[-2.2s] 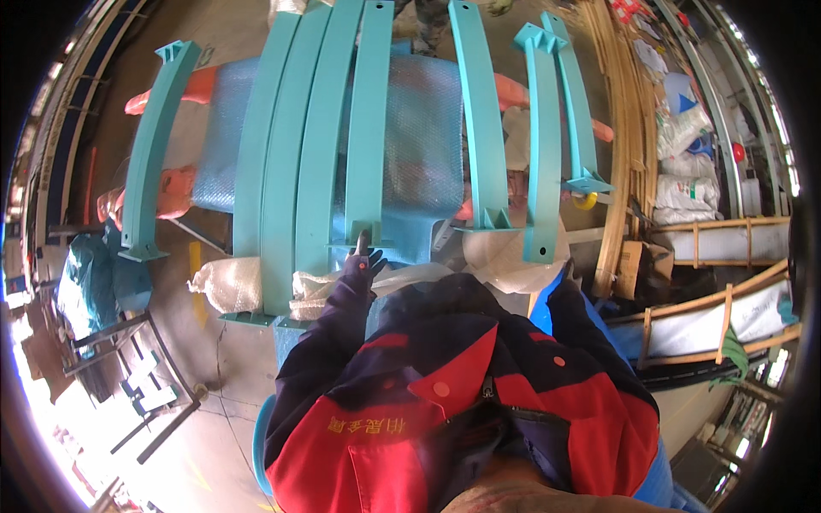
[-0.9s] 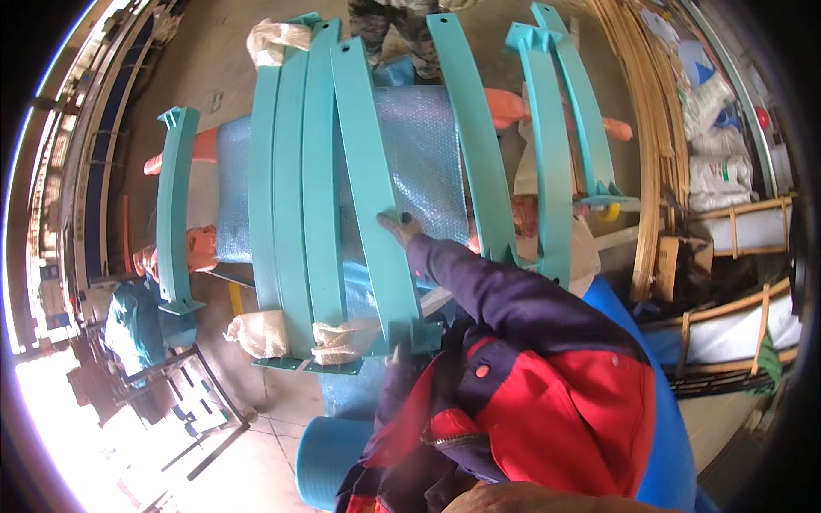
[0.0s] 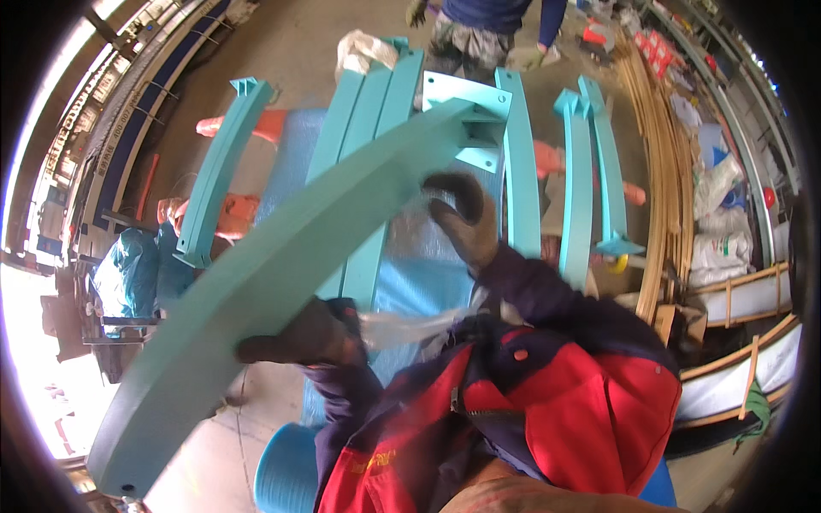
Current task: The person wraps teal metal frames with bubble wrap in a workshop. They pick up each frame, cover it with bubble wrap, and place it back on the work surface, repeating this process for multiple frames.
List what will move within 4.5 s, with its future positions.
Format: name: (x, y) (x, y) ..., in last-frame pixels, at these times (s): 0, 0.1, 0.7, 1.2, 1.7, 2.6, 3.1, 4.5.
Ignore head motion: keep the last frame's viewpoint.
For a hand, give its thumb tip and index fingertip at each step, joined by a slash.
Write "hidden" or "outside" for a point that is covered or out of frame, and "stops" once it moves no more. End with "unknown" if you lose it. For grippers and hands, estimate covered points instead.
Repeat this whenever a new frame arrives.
teal metal post with base plate: (289, 244) (307, 246) (415, 232) (428, 214) (421, 198) (418, 203) (421, 193) (419, 205)
white bubble wrap strip: (404, 327) (404, 327) (404, 327) (404, 327) (404, 327) (384, 319) (358, 275) (358, 275)
left hand: (249, 345)/(232, 286) (286, 328)/(279, 265) (384, 347)/(384, 337) (407, 327)/(413, 313) (399, 317)/(414, 303) (401, 341)/(399, 339) (369, 319)/(382, 319) unknown
right hand: (397, 208)/(380, 173) (438, 171)/(403, 164) (442, 140)/(439, 142) (445, 158)/(459, 159) (436, 165)/(446, 155) (441, 309)/(443, 300) (408, 303)/(419, 299) (420, 287)/(427, 292)

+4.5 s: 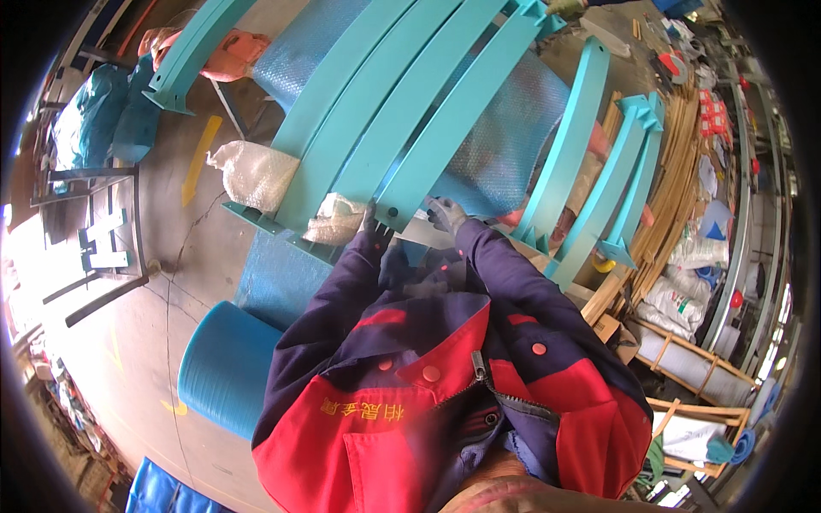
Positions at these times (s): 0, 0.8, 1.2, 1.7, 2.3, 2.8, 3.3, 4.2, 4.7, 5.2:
teal metal post with base plate: (455, 113) (476, 86) (492, 76) (513, 60) (481, 65) (475, 84) (468, 95) (468, 89) (473, 73) (477, 68)
white bubble wrap strip: (417, 231) (417, 231) (417, 231) (417, 231) (417, 231) (417, 231) (417, 231) (392, 196) (395, 221) (395, 221)
right hand: (424, 199)/(427, 206) (437, 148)/(433, 153) (451, 127)/(454, 138) (484, 102)/(477, 110) (457, 110)/(462, 118) (456, 127)/(462, 137) (453, 128)/(462, 138) (450, 126)/(461, 140) (442, 125)/(456, 131) (446, 124)/(470, 133)

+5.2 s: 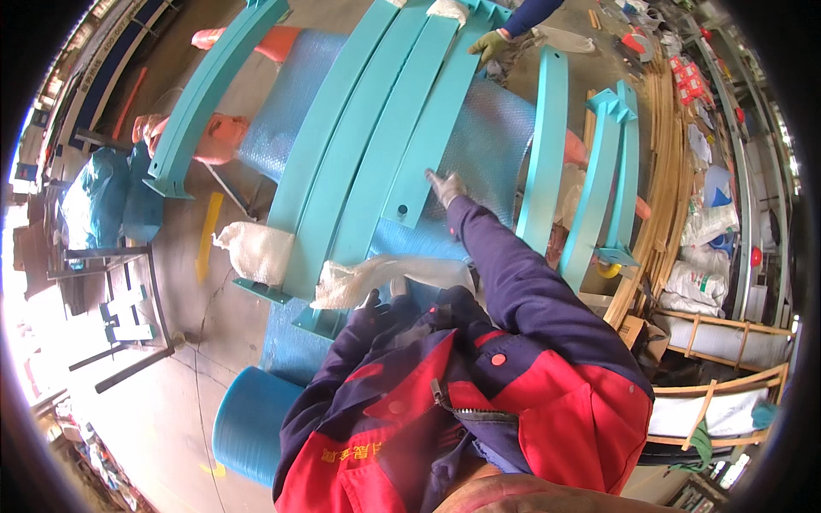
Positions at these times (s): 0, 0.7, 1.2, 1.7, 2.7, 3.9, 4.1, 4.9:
teal metal post with base plate: (382, 147) (386, 163) (389, 155) (391, 155) (382, 138) (391, 102) stops
left hand: (382, 311)/(380, 297) (323, 328)/(330, 328) (325, 324)/(332, 324) (325, 321)/(334, 320) (326, 318)/(333, 315) (375, 316)/(376, 305) (451, 270)/(467, 255) (586, 217)/(566, 200)
right hand: (423, 174)/(448, 176) (452, 130)/(448, 148) (451, 131)/(445, 151) (436, 161)/(447, 163) (469, 266)/(467, 274) (578, 262)/(564, 256) (613, 265)/(603, 257) (640, 203)/(626, 200)

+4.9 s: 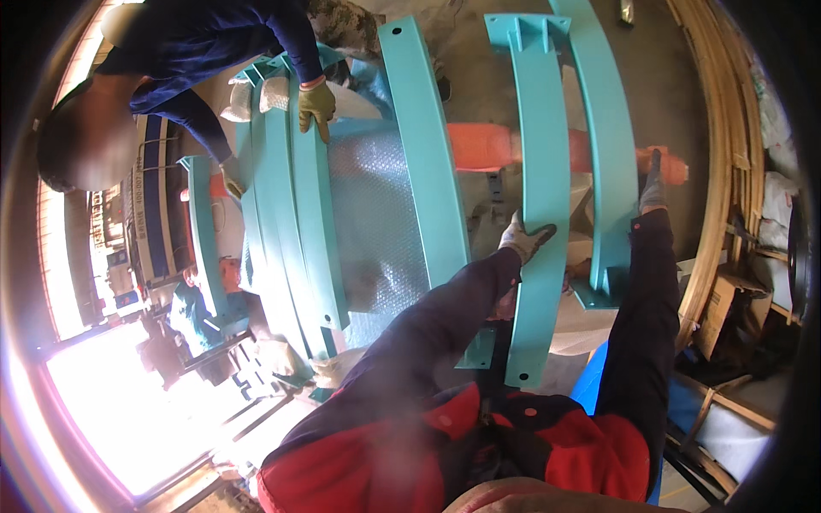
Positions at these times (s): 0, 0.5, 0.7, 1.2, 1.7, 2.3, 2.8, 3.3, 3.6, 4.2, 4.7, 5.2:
teal metal post with base plate: (545, 192) (549, 179) (552, 167) (542, 172) (540, 192) (523, 182) (536, 189) (533, 206) stops
teal metal post with base plate: (611, 141) (611, 130) (611, 115) (611, 119) (610, 159) (587, 170) (597, 145) (590, 146) (598, 160) stops
left hand: (554, 232)/(529, 207) (556, 236)/(526, 207) (560, 225)/(526, 193) (548, 208)/(527, 191) (542, 196)/(530, 185) (524, 202)/(508, 191) (526, 258)/(497, 213) (360, 399)/(349, 376) (336, 401)/(335, 393) (328, 388)/(325, 381) (349, 400)/(353, 390) (348, 404)/(352, 397)
right hand: (660, 155)/(640, 153) (648, 156)/(629, 151) (647, 142)/(631, 138) (638, 132)/(620, 132) (608, 144)/(610, 128) (589, 201)/(589, 198) (607, 222)/(626, 211) (553, 280)/(592, 270) (481, 326)/(520, 308) (461, 341)/(477, 319) (471, 328)/(488, 310) (468, 324)/(487, 307)

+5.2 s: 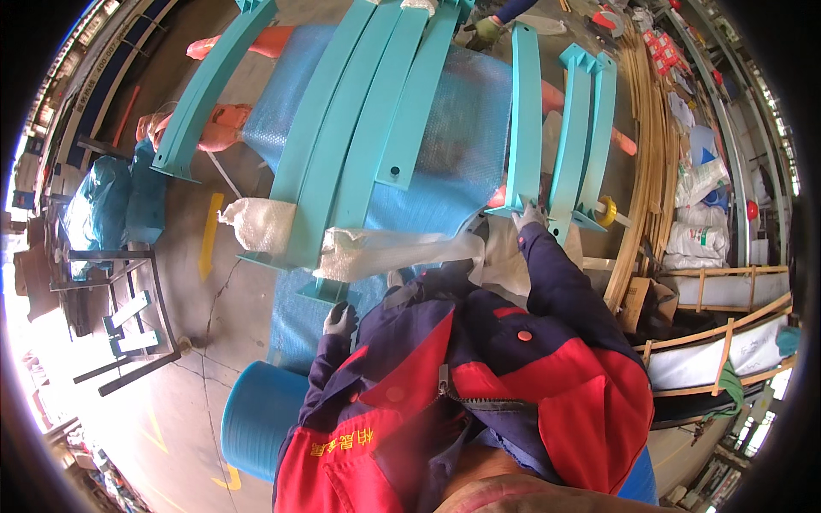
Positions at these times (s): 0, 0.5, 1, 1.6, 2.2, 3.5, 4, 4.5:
teal metal post with base plate: (419, 87) (419, 87) (419, 87) (419, 87) (419, 87) (415, 106) stops
white bubble wrap strip: (400, 250) (400, 250) (400, 250) (400, 250) (407, 235) (370, 195) (382, 138) (395, 115)
left hand: (350, 305)/(348, 301) (388, 276)/(387, 282) (391, 274)/(390, 277) (392, 272)/(391, 277) (378, 251)/(380, 247) (376, 197)/(389, 192) (372, 150)/(392, 153) (407, 154)/(392, 144)
right hand: (512, 214)/(527, 203) (516, 218)/(529, 203) (514, 219)/(528, 204) (514, 218)/(527, 203) (454, 247)/(463, 219) (403, 171)/(404, 174) (417, 164)/(413, 166) (422, 220)/(433, 193)

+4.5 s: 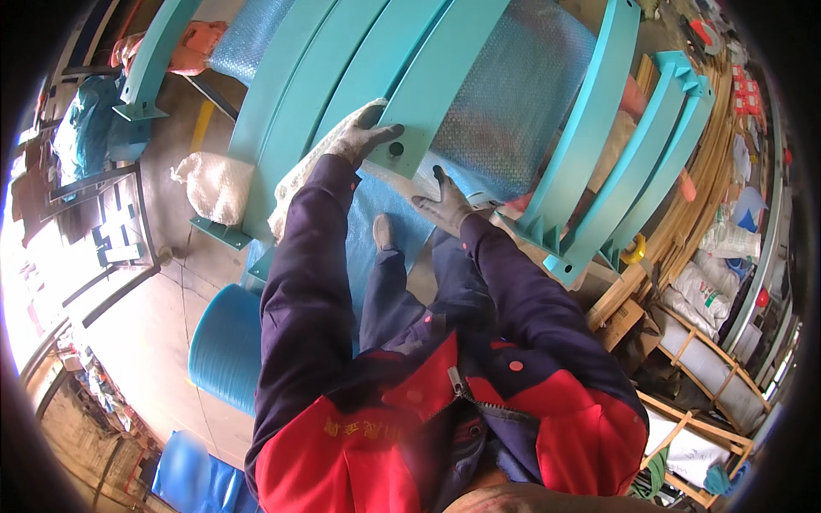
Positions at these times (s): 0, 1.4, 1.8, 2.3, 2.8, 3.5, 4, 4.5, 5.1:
teal metal post with base plate: (443, 64) (449, 51) (446, 59) (448, 41) stops
teal metal post with base plate: (593, 126) (593, 126) (593, 126) (587, 111) (596, 106) (557, 129) (464, 103) (467, 97) (461, 90)
white bubble wrap strip: (349, 131) (365, 129) (357, 128) (348, 160) stops
left hand: (404, 132)/(392, 104) (395, 145)/(379, 115) (390, 176)/(394, 145) (395, 174)/(391, 143) (492, 226)/(475, 224) (457, 263)/(459, 259) (337, 218)/(362, 220) (348, 217)/(367, 223) (339, 216)/(353, 213)
right hand: (413, 202)/(439, 166) (464, 117)/(467, 116) (465, 124)/(475, 118) (550, 197)/(564, 200) (542, 188)/(556, 195) (517, 217)/(511, 205) (407, 190)/(408, 186) (411, 190)/(407, 185) (422, 179)/(415, 173)

